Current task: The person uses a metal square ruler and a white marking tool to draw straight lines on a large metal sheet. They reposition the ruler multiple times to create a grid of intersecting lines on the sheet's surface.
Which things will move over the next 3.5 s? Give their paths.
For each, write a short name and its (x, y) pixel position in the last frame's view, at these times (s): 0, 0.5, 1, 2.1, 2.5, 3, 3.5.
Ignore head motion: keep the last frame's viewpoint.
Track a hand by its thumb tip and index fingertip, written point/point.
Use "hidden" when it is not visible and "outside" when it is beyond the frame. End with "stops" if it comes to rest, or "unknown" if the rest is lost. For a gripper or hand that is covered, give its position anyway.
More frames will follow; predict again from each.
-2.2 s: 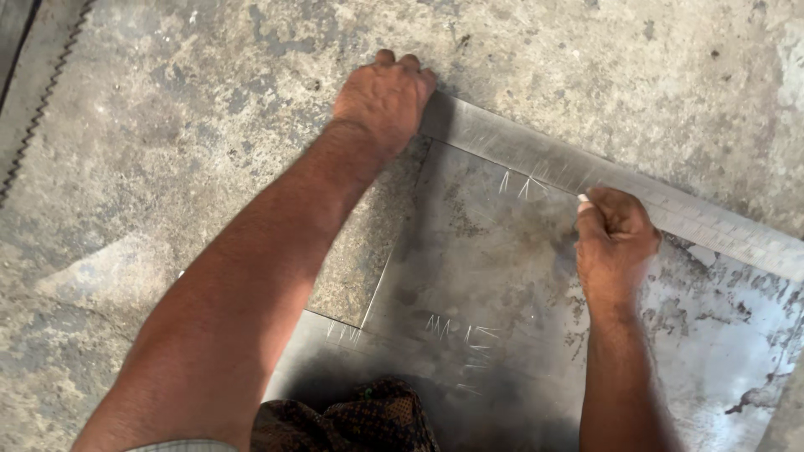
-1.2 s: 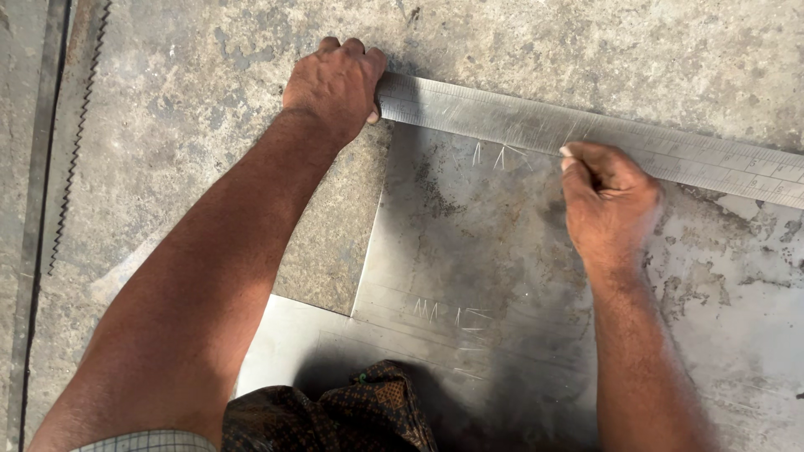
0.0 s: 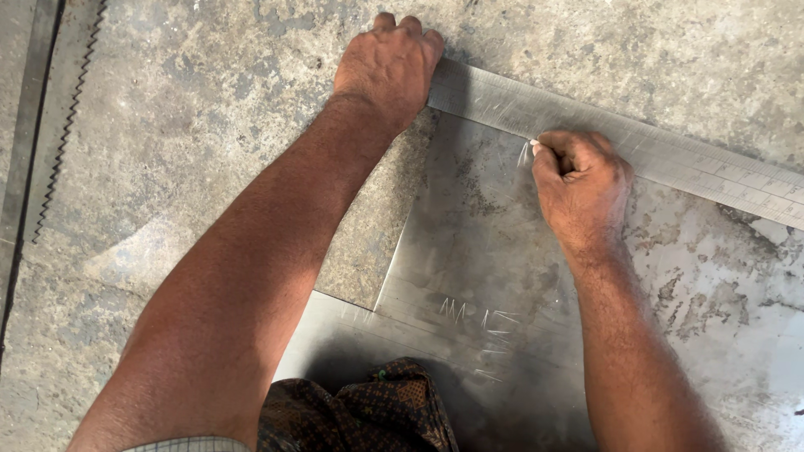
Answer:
steel L-shaped square ruler: (578, 121) (582, 133) (597, 136) (590, 123) (574, 120) (567, 111) (554, 106)
small white chalk piece: (535, 143) (645, 148) hidden (557, 148) (534, 145) (531, 138) (527, 142)
left hand: (396, 80)/(415, 39) (394, 79)/(416, 36) (423, 103)/(431, 44) (430, 103)/(435, 46) (431, 101)/(436, 44) (434, 94)/(435, 40) (432, 94)/(437, 35)
right hand: (542, 150)/(542, 145) (662, 147)/(644, 135) (647, 190)/(725, 143) (569, 150)/(569, 137) (542, 149)/(543, 141) (545, 145)/(541, 139) (534, 144)/(535, 138)

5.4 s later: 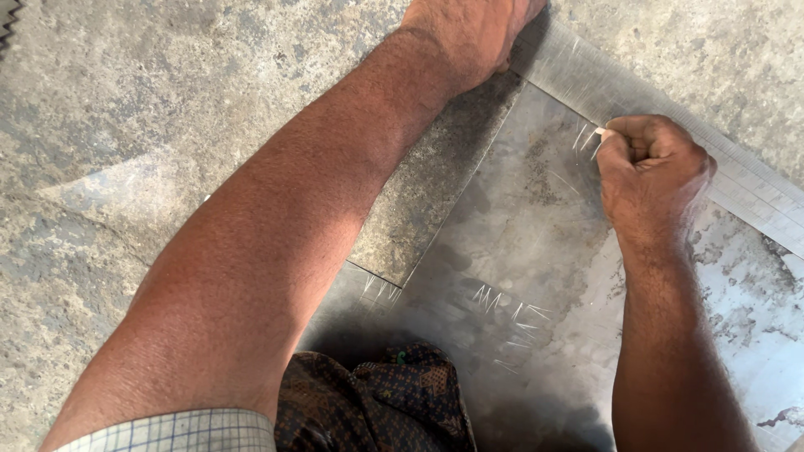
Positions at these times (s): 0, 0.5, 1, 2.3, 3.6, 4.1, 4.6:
steel L-shaped square ruler: hidden hidden (632, 126) (395, 216) (300, 262) (313, 272) (310, 276)
small white chalk piece: (601, 131) (594, 133) (544, 185) (782, 409) stops
right hand: (620, 145)/(611, 138) (612, 136)/(608, 131) (584, 181)/(583, 177) (619, 360)/(634, 321) (379, 439)/(384, 428) (369, 432)/(382, 416) (375, 434)/(385, 424)

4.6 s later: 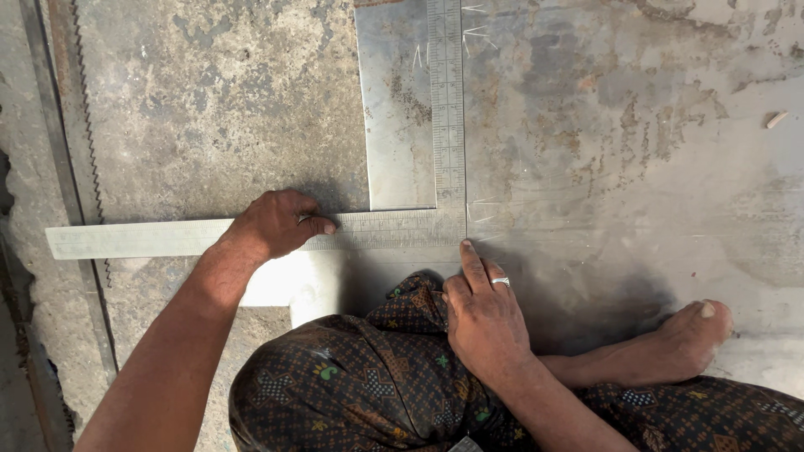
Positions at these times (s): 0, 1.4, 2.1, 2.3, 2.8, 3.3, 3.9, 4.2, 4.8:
steel L-shaped square ruler: (364, 230) (372, 225) (378, 222) (376, 225) (376, 228) (380, 227) (384, 229) stops
red scribing blade: hidden hidden (463, 257) (496, 215) (512, 2) outside outside (482, 1) (484, 247)
left hand: (334, 230)/(315, 223) (357, 219)/(313, 212) (360, 215)/(318, 212) (361, 216)/(316, 213) (361, 219)/(320, 230) stops
right hand: (449, 299)/(455, 292) (456, 282)/(461, 277) (462, 267)/(467, 261) (496, 219)/(496, 212) (525, 11)/(521, 14) (505, 9)/(502, 3) (491, 9)/outside (498, 11)/(496, 6) (484, 255)/(480, 236)

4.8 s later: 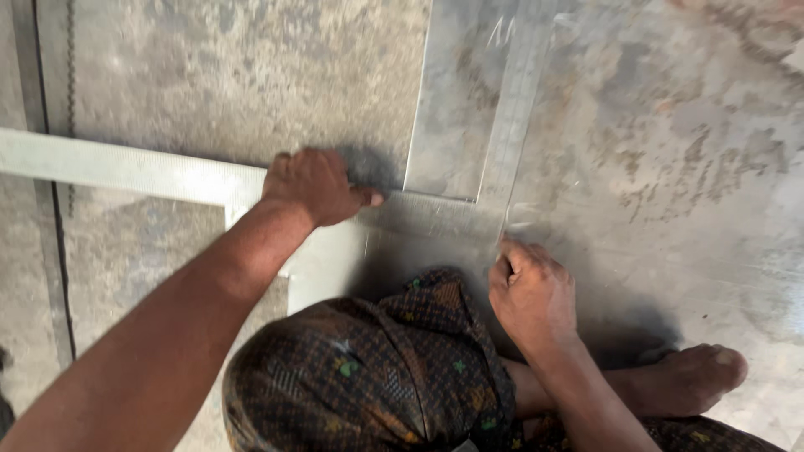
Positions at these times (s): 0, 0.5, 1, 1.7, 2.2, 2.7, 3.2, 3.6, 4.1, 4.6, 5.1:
steel L-shaped square ruler: (402, 212) (396, 223) (401, 222) (393, 224) (390, 222) (391, 227) stops
red scribing blade: (501, 250) outside (527, 163) hidden hidden hidden hidden hidden hidden hidden (532, 178)
left hand: (383, 201)/(327, 194) (379, 210)/(330, 197) (381, 211)/(327, 193) (374, 214)/(320, 209) (367, 213)/(313, 200) (373, 219)/(319, 204) (373, 221)/(316, 212) stops
right hand: (503, 259)/(502, 239) (573, 11)/(568, 7) (526, 181)/(533, 191) (486, 299)/(488, 288) (474, 302)/(476, 295) (471, 300)/(474, 292) (475, 289)/(477, 282) (474, 293)/(475, 284) (472, 294)/(474, 285) (472, 291)/(472, 282) (542, 196)/(538, 189)

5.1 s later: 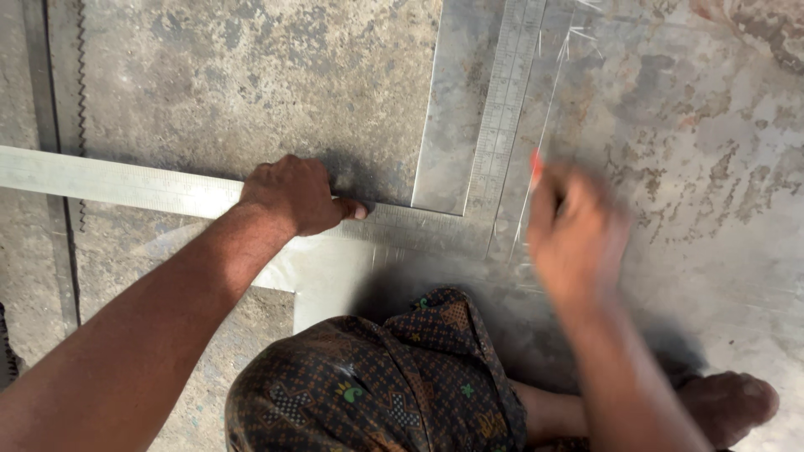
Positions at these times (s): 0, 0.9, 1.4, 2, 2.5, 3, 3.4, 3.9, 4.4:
steel L-shaped square ruler: (387, 226) (386, 221) (390, 222) (384, 241) (384, 238) (390, 241) stops
red scribing blade: (536, 164) (513, 212) (502, 234) (492, 283) (474, 300) (470, 301) (470, 295) stops
left hand: (367, 216)/(308, 211) (364, 214)/(306, 217) (368, 217)/(303, 208) (363, 230)/(306, 221) (362, 229)/(303, 219) (369, 233)/(311, 219) stops
right hand: (548, 183)/(544, 176) (564, 10)/(569, 2) (501, 251)/(504, 241) (499, 299)/(501, 286) (481, 309)/(482, 300) (476, 308)/(479, 302) (478, 303)/(480, 297) stops

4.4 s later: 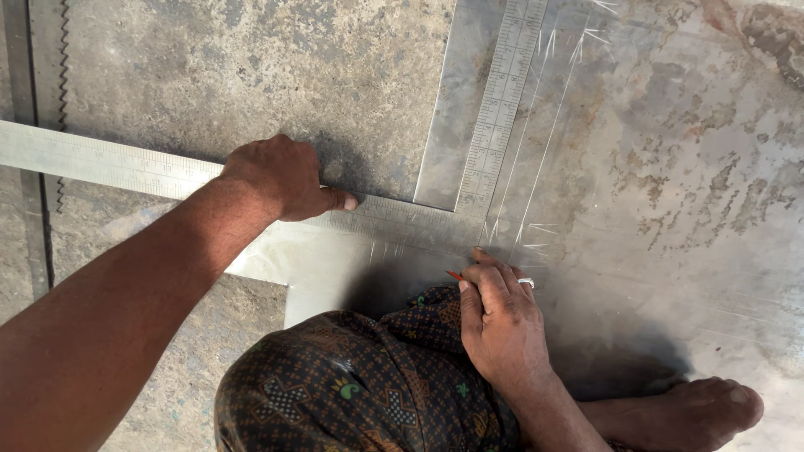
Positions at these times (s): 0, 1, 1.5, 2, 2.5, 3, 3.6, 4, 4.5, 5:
red scribing blade: (455, 276) outside (550, 27) (490, 261) (463, 281) (458, 283) (463, 275) stops
right hand: (465, 285)/(467, 277) outside (547, 47)/(552, 47) (492, 283)/(490, 257) (475, 290)/(476, 280) (469, 292)/(471, 283) (474, 285)/(474, 276) stops

